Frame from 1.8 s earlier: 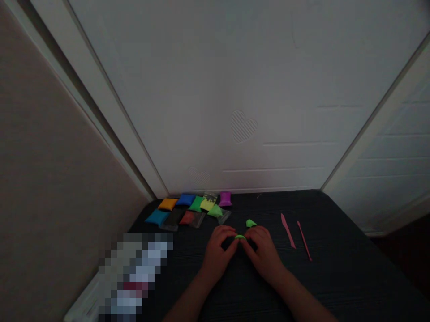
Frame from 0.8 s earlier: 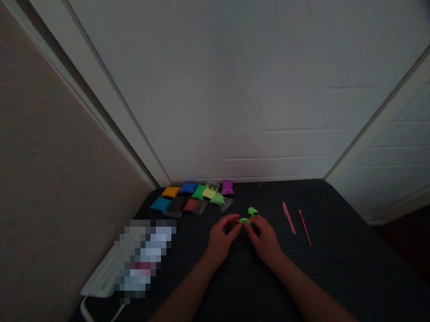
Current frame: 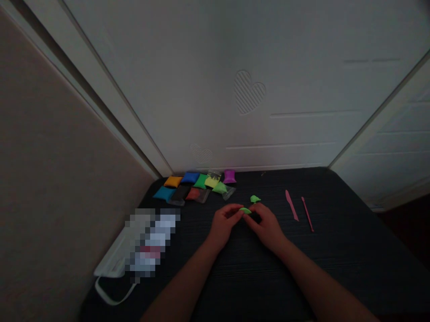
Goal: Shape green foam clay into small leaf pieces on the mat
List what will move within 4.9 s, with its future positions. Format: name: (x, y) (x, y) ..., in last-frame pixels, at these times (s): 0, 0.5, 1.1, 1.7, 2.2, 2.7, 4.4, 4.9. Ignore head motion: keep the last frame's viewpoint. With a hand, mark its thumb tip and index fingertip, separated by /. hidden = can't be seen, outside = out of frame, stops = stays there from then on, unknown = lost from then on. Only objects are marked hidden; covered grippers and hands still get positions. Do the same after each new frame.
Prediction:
flattened green clay piece: (245, 210) (246, 210) (245, 209) (244, 210) (244, 209) (244, 212) (282, 230) (267, 196)
left hand: (243, 212)/(244, 208) (244, 212)/(244, 208) (243, 211)/(242, 206) (243, 212)/(243, 207) (243, 214)/(241, 204) (240, 217)/(242, 210) (250, 235)/(266, 219) (259, 207)/(261, 192)
right hand: (247, 216)/(248, 216) (248, 216)/(248, 215) (249, 214)/(248, 214) (250, 213)/(247, 210) (250, 212)/(247, 212) (253, 217)/(249, 213) (316, 228)/(297, 225) (271, 205)/(270, 196)

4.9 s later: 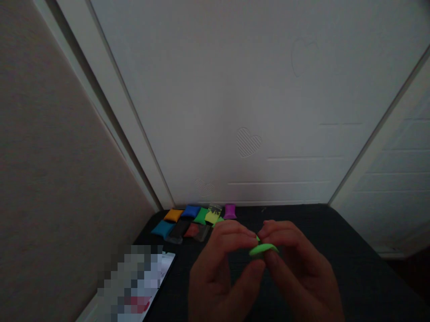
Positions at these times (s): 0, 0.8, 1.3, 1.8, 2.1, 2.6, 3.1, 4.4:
flattened green clay piece: (264, 249) (262, 244) (261, 239) (256, 238) (257, 237) (257, 242) (264, 245) (268, 247)
left hand: (257, 260)/(259, 246) (263, 260)/(264, 234) (253, 245)/(257, 237) (252, 244)/(252, 236) (251, 247)/(248, 229) (252, 250)/(254, 241) (257, 262)/(263, 248) (254, 259)/(258, 246)
right hand: (268, 256)/(266, 249) (262, 253)/(260, 254) (264, 248)/(262, 241) (265, 252)/(259, 240) (265, 250)/(263, 243) (265, 257)/(263, 249) (270, 257)/(270, 246) (273, 257)/(272, 245)

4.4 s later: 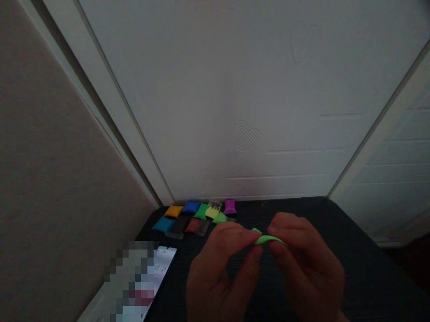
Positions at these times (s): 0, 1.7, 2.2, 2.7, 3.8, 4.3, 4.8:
flattened green clay piece: (268, 240) (284, 300) (283, 297) (282, 294) (255, 229) stops
right hand: (273, 249)/(271, 237) (294, 303)/(299, 314) unknown

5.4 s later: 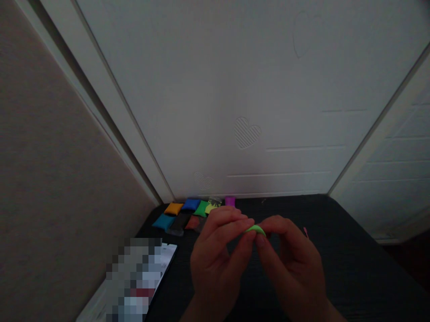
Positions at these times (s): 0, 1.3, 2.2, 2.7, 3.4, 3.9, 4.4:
right hand: (258, 241)/(256, 238) (263, 233)/(260, 226) (264, 231)/(262, 218) (265, 234)/(261, 222) (268, 231)/(266, 225) (268, 232)/(268, 227) (266, 234)/(262, 226)

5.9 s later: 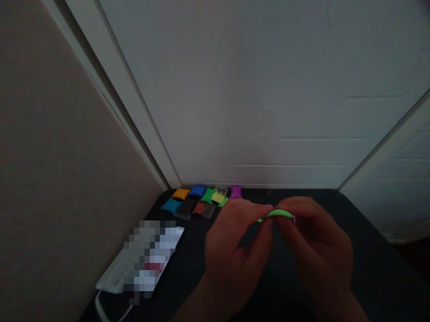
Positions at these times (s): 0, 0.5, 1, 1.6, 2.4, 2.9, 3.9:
right hand: (281, 221)/(282, 214) (278, 225)/(281, 214) (279, 222)/(282, 211) (278, 223)/(275, 208) (280, 224)/(281, 211) stops

